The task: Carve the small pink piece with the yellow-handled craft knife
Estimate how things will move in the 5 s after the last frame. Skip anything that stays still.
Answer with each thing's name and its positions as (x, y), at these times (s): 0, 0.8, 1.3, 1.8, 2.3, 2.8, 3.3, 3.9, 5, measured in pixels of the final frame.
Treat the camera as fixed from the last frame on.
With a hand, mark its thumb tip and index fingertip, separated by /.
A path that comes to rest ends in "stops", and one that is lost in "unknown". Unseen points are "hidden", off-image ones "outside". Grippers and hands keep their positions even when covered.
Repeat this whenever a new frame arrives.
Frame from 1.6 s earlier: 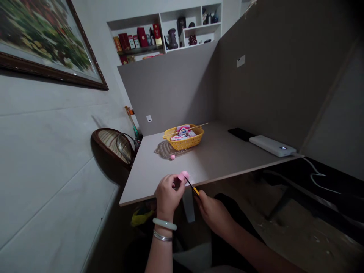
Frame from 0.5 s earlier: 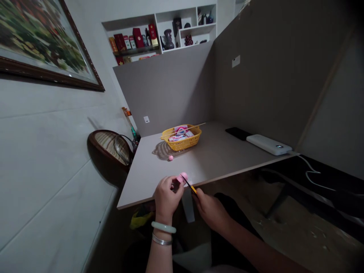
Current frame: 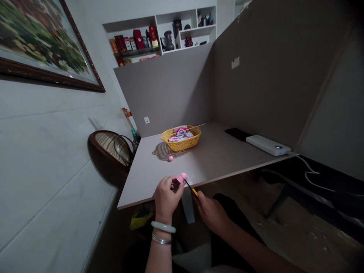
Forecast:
yellow-handled craft knife: (193, 190) (199, 193) (195, 188) (190, 183) (188, 182) (194, 188) (195, 186) (188, 181) (189, 183)
right hand: (195, 197)/(196, 203) (202, 203)/(203, 210) (199, 198)/(201, 205) (196, 195)/(196, 199) (196, 195)/(197, 200) (198, 196)/(199, 202) (199, 197)/(201, 203) (196, 193)/(198, 198) (197, 193)/(199, 198)

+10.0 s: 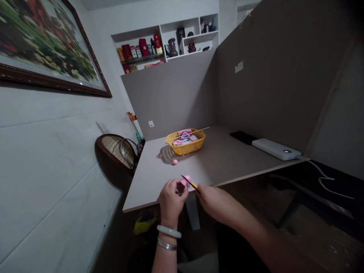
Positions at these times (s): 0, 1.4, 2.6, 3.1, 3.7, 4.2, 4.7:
yellow-handled craft knife: (192, 184) (194, 186) (216, 174) (200, 187) (199, 192) (201, 194) (197, 190)
right hand: (200, 194)/(202, 200) (201, 197)/(203, 202) (217, 184)/(221, 193) (205, 197)/(205, 204) (206, 203)/(209, 211) (208, 204)/(210, 213) (206, 202)/(205, 207)

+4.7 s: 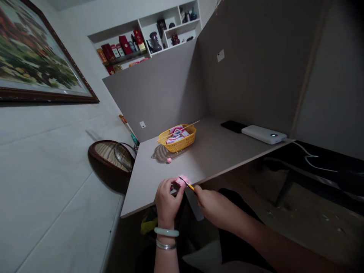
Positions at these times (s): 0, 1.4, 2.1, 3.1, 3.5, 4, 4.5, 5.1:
yellow-handled craft knife: (190, 187) (196, 193) (189, 187) (196, 192) (196, 192) (196, 191) (191, 187) (192, 189)
right hand: (199, 198)/(199, 202) (201, 202)/(202, 208) (197, 198)/(196, 202) (201, 203)/(202, 209) (201, 202)/(201, 207) (201, 202)/(201, 207) (197, 199)/(198, 202) (198, 200)/(198, 204)

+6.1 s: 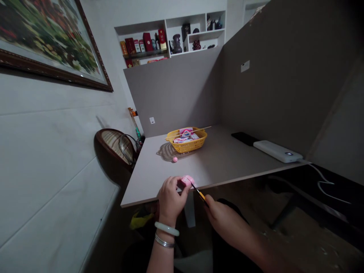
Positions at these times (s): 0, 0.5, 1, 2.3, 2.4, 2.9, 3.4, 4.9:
yellow-handled craft knife: (200, 193) (196, 189) (193, 186) (193, 184) (201, 192) (198, 193) (194, 187) (199, 194)
right hand: (204, 204)/(203, 210) (202, 201)/(200, 204) (201, 198)/(198, 201) (204, 201)/(201, 198) (206, 206)/(203, 204) (203, 202)/(202, 207) (201, 199)/(200, 203) (202, 206)/(201, 209)

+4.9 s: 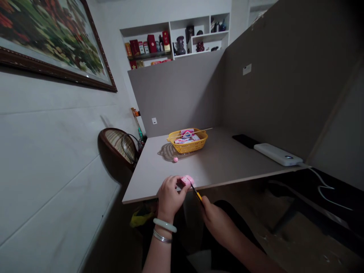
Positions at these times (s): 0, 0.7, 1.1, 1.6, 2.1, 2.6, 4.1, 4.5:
right hand: (200, 204)/(199, 208) (199, 202)/(197, 204) (200, 202)/(198, 205) (200, 204)/(198, 205) (202, 206)/(200, 210) (203, 215)/(200, 217) (206, 211)/(203, 212) (207, 205)/(197, 198)

